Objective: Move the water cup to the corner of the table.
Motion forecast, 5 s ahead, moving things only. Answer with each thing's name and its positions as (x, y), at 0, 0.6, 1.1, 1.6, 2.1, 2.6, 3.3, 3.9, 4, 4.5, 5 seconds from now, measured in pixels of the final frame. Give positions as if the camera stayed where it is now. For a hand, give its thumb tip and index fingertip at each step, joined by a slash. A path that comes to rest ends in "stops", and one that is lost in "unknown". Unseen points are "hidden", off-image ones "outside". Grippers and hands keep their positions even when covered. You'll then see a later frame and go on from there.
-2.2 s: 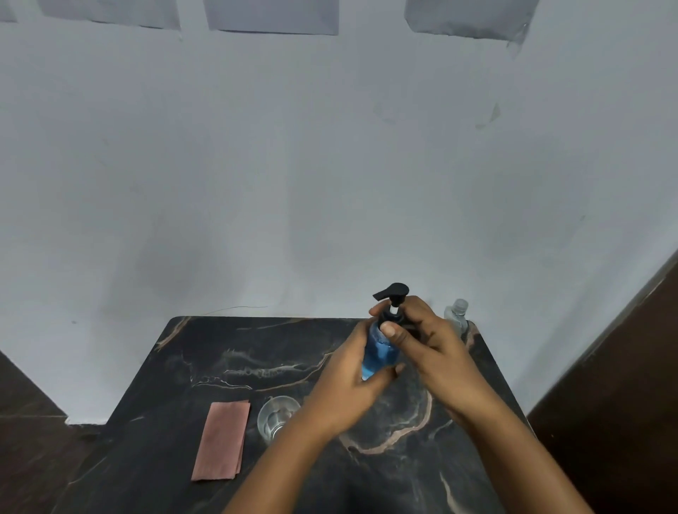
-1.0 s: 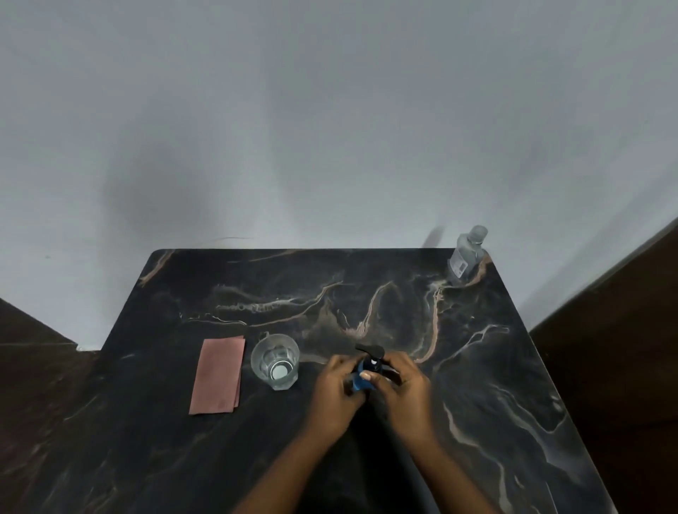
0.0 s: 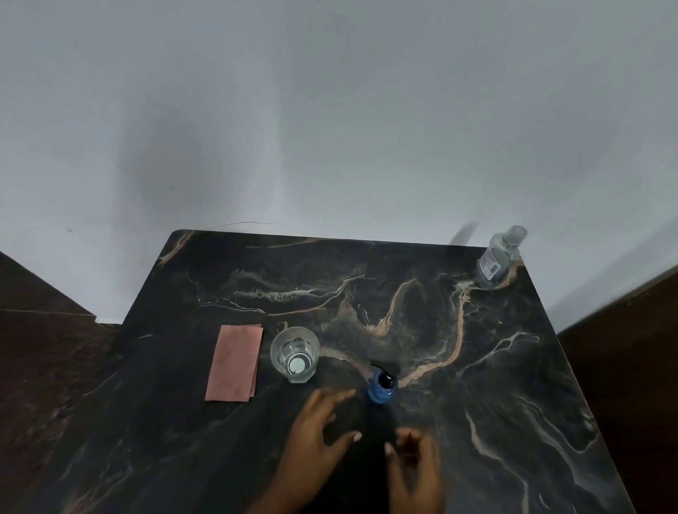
clear drinking glass: (296, 354) (296, 354) (273, 319) (230, 250) (224, 246) stops
left hand: (361, 435)/(359, 388) (306, 388)/(273, 340) (287, 343)/(267, 305) (239, 262)/(219, 236) (227, 260)/(178, 237) (344, 465)/(336, 424) (385, 397)/(387, 375) (391, 402)/(373, 362) (392, 406)/(372, 365) (407, 410)/(363, 373) (409, 415)/(374, 376)
right hand: (385, 452)/(393, 437) (304, 389)/(329, 342) (276, 342)/(279, 307) (235, 263)/(241, 241) (225, 270)/(252, 243) (366, 420)/(366, 392) (384, 367)/(379, 368) (388, 372)/(381, 381) stops

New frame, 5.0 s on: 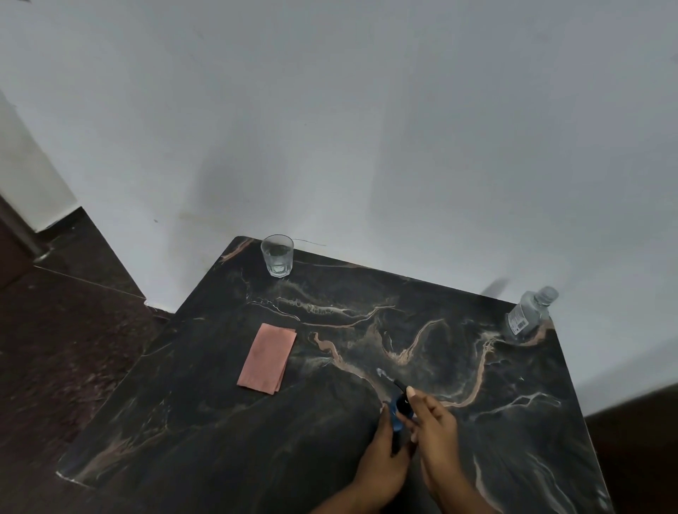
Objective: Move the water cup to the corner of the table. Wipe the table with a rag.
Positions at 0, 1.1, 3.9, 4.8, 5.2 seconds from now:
left hand: (418, 437)/(391, 395) (302, 390)/(311, 378) unknown
right hand: (409, 394)/(400, 401) (416, 392)/(417, 381) unknown

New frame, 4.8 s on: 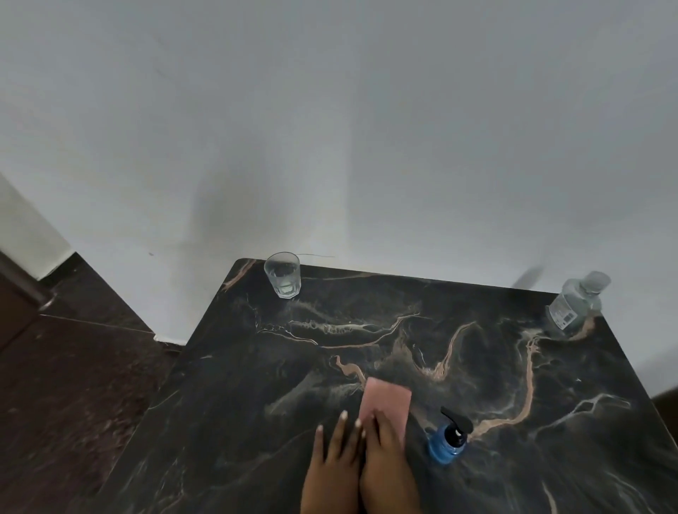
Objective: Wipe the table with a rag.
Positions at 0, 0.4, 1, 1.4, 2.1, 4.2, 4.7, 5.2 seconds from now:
folded pink rag: hidden hidden hidden (368, 354) (368, 429) (286, 358) (329, 331) (277, 382)

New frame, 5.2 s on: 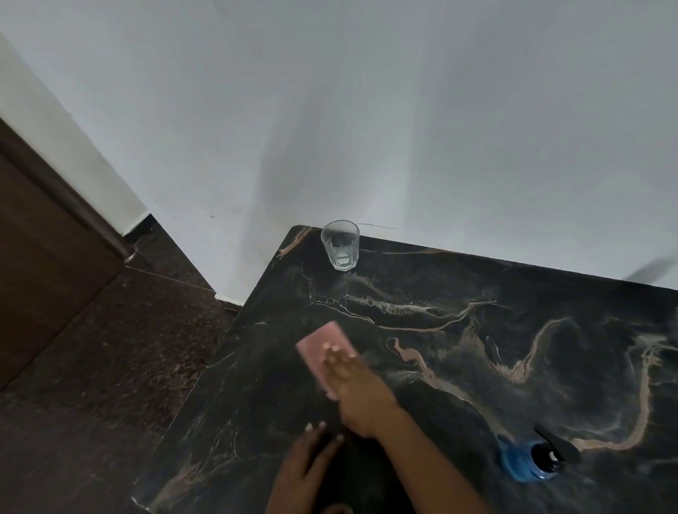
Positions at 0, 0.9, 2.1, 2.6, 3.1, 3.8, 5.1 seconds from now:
folded pink rag: (329, 358) (325, 472) (422, 396) (392, 399) (439, 418) outside outside
left hand: (353, 463)/(358, 439) (268, 456)/(267, 358) stops
right hand: (334, 388)/(323, 346) (324, 498)/(327, 460) (396, 424)/(412, 384) (356, 451)/(378, 407) (403, 446)/(423, 403) outside/(459, 491) outside/(652, 494)

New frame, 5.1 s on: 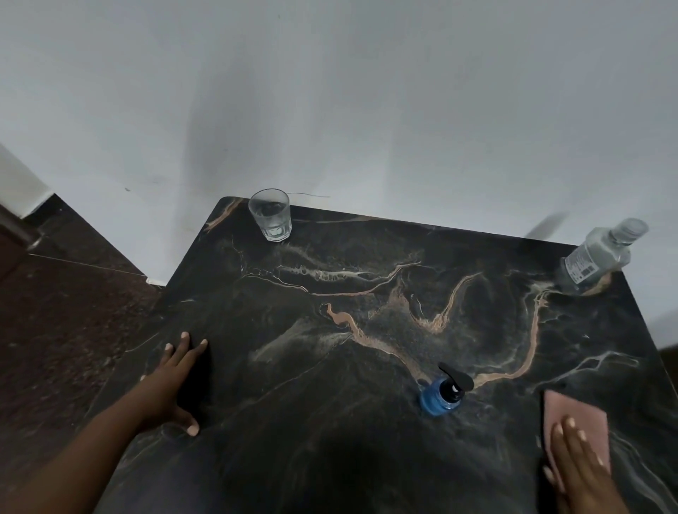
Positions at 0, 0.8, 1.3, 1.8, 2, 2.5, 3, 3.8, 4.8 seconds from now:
folded pink rag: (576, 435) (454, 327) (420, 301) (406, 307) (400, 310) (385, 317) (293, 299) (397, 271) (389, 246)
right hand: (531, 442)/(535, 410) (460, 363)/(447, 327) (416, 325)/(411, 293) unknown

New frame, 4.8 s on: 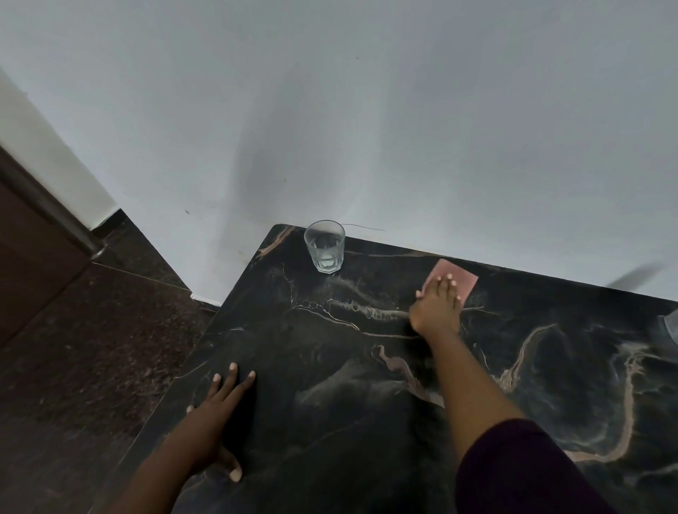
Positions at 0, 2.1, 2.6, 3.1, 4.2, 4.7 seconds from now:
folded pink rag: (448, 286) (431, 374) (369, 455) (428, 458) (431, 411) (302, 412)
right hand: (423, 297)/(442, 274) (406, 392)/(424, 358) outside/(354, 462) (396, 471)/(420, 425) (405, 434)/(425, 397) (261, 470)/(288, 412)

